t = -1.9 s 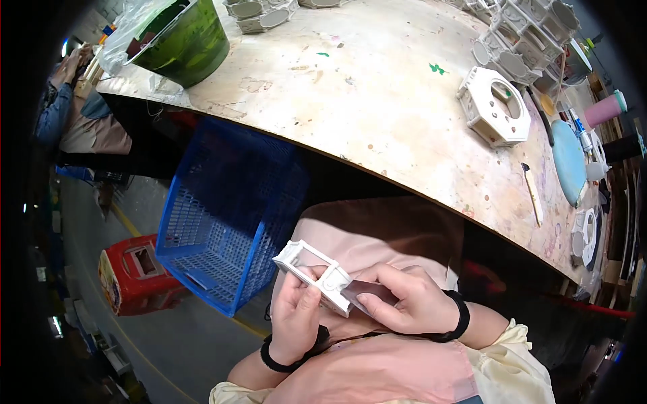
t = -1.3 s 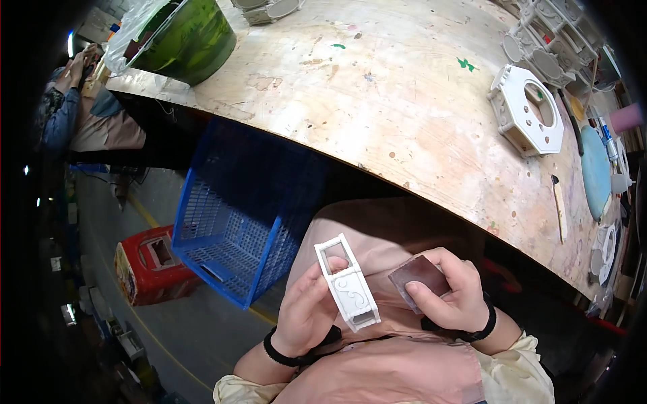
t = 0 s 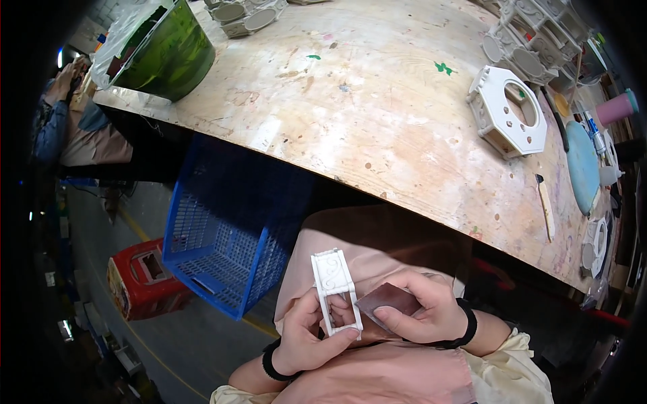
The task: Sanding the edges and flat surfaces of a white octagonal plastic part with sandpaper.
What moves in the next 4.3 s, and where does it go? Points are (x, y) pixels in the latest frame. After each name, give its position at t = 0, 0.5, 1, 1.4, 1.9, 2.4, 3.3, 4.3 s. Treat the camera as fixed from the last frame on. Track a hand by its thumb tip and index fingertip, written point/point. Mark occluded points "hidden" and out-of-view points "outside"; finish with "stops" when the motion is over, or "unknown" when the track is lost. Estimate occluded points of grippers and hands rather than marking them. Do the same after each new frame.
white octagonal plastic part: (337, 291) (342, 289) (340, 287) (338, 282) (341, 280) (336, 271) (330, 279) (348, 321)
brown sandpaper piece: (387, 303) (403, 279) (406, 276) (400, 280) (388, 313) (371, 324) (363, 335) (389, 291)
left hand: (356, 330)/(344, 302) (359, 334)/(350, 305) (357, 336)/(345, 285) (360, 333)/(359, 299) (354, 328)/(367, 299) (310, 307)/(305, 279) (329, 312)/(307, 285) (355, 346)/(347, 298)
right hand: (376, 311)/(374, 290) (391, 288)/(393, 264) (396, 286)/(394, 261) (396, 289)/(376, 271) (382, 325)/(359, 307) (373, 329)/(354, 327) (371, 332)/(351, 328) (377, 312)/(377, 282)

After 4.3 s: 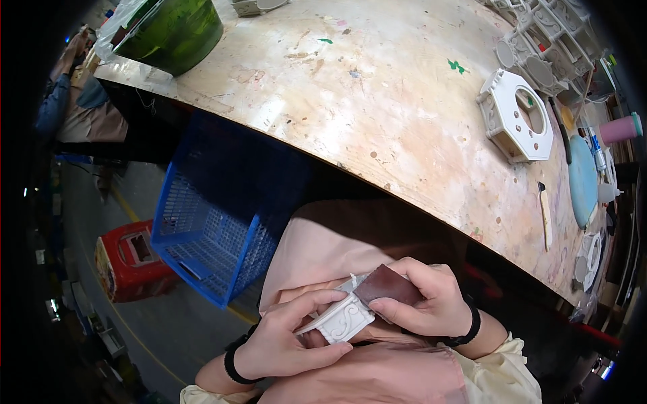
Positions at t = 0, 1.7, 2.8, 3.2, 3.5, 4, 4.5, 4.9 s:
white octagonal plastic part: (342, 317) (332, 317) (318, 281) (319, 276) (326, 280) (338, 284) (314, 271) (304, 263)
brown sandpaper piece: (387, 289) (387, 324) (372, 335) (382, 303) (369, 315) (362, 320) (366, 316) (383, 298)
left hand: (347, 344)/(341, 293) (320, 341)/(340, 298) (310, 309)/(330, 264) (345, 323)/(335, 286) (352, 329)/(338, 289) (358, 332)/(348, 292) (340, 323)/(329, 281) (333, 314)/(315, 269)
right hand: (374, 310)/(375, 278) (384, 342)/(381, 335) (365, 350)/(355, 340) (373, 315)/(372, 295) (369, 323)/(367, 305) (364, 324)/(365, 314) (371, 318)/(370, 312) (375, 309)/(377, 292)

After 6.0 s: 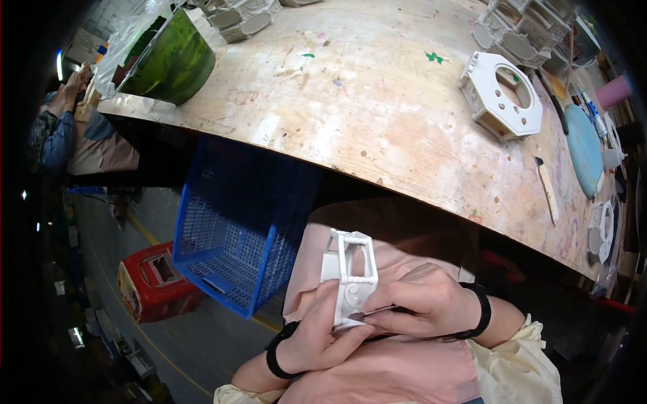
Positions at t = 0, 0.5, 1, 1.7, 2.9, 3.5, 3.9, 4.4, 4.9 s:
white octagonal plastic part: (351, 279) (344, 274) (328, 265) (343, 274) (328, 267) (356, 271) (354, 271) (346, 266) (340, 266)
brown sandpaper piece: (372, 312) (372, 309) (401, 290) (387, 315) (410, 287) (398, 312) (393, 321) (382, 330) (383, 323)
left hand: (367, 330)/(362, 292) (368, 328)/(361, 288) (353, 317)/(344, 271) (361, 328)/(362, 294) (350, 319)/(346, 281) (367, 328)/(373, 293) (372, 327)/(372, 293) (335, 298)/(334, 256) (360, 316)/(346, 268)
right hand: (372, 321)/(373, 309) (374, 316)/(376, 307) (394, 302)/(395, 285) (381, 323)/(380, 312) (400, 298)/(393, 282) (393, 331)/(373, 314) (387, 338)/(370, 327) (377, 341)/(375, 332) (372, 339)/(371, 332)

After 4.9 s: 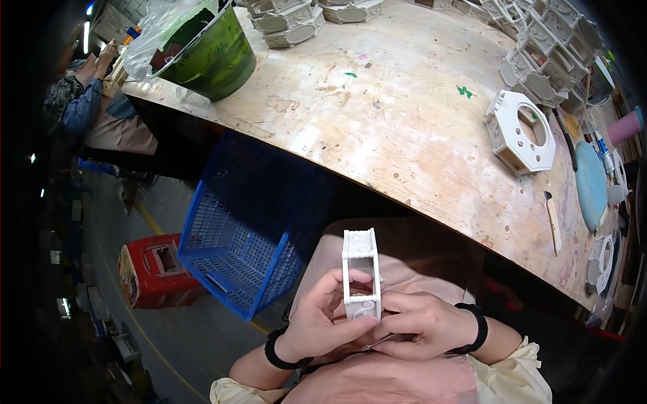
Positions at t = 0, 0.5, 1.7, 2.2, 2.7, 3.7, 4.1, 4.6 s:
white octagonal plastic part: (361, 276) (354, 266) (386, 278) (385, 280) (381, 280) (369, 278) (374, 283) (377, 286)
brown sandpaper piece: (395, 333) (396, 327) (416, 305) (415, 305) (411, 307) (384, 331) hidden hidden
left hand: (375, 324)/(366, 277) (362, 316)/(354, 302) outside unknown
right hand: (382, 347)/(383, 340) (391, 336)/(387, 329) (414, 313)/(386, 295) (415, 311)/(389, 296) (408, 319)/(380, 294) (378, 342)/(370, 331) (376, 337)/(370, 328) (380, 336)/(373, 328)

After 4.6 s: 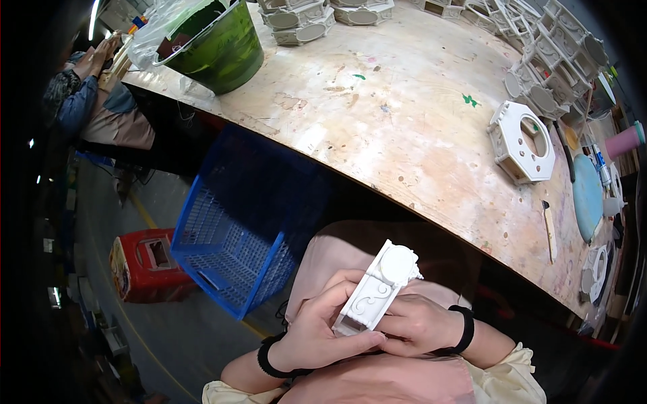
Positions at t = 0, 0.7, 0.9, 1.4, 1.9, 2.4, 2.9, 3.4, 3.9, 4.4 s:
white octagonal plastic part: (376, 289) (372, 286) (370, 286) (364, 278) (348, 284) (338, 278) (343, 276) (386, 261) (409, 254) (410, 252)
brown sandpaper piece: hidden hidden hidden hidden (411, 304) (414, 316) (419, 311) (491, 263) (479, 233) (475, 241)
left hand: (380, 340)/(382, 296) (376, 332)/(377, 296) (374, 328)/(373, 293) (339, 315)/(347, 299) (301, 312)/(315, 299) (275, 264)/(314, 246) (300, 280)/(320, 250) (353, 266)/(363, 233) (385, 251)/(380, 221) (389, 245)/(383, 216)
right hand: (377, 338)/(370, 330) (374, 336)/(376, 328) (373, 337)/(378, 327) (385, 315)/(385, 306) (406, 309)/(410, 299) (406, 326)/(398, 310) (411, 321)/(401, 306) (481, 267)/(481, 260) (468, 240)/(474, 225) (469, 246)/(475, 229)

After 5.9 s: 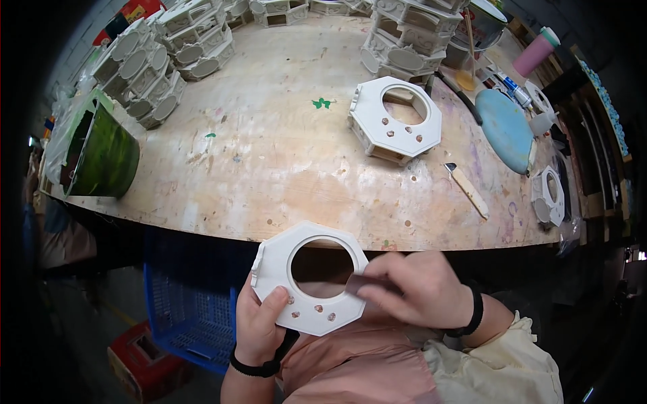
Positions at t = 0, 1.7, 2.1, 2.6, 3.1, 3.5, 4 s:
white octagonal plastic part: (310, 279) (403, 111) (398, 113) (407, 106) (413, 108) (413, 108) (417, 103)
brown sandpaper piece: (368, 287) (401, 266) (415, 268) (415, 265) (422, 259) (490, 198) (481, 151)
left hand: (281, 284)/(282, 255) (345, 96)/(353, 94) (343, 98)/(336, 87) (401, 166)/(325, 96) (325, 199)/(273, 116) (413, 214)/(366, 124) (436, 201)/(390, 114)
right hand: (366, 288)/(372, 276) (401, 274)/(396, 254) (409, 280)/(400, 258) (408, 279)/(405, 258) (413, 271)/(415, 252) (479, 198)/(475, 178) (475, 141)/(465, 112)

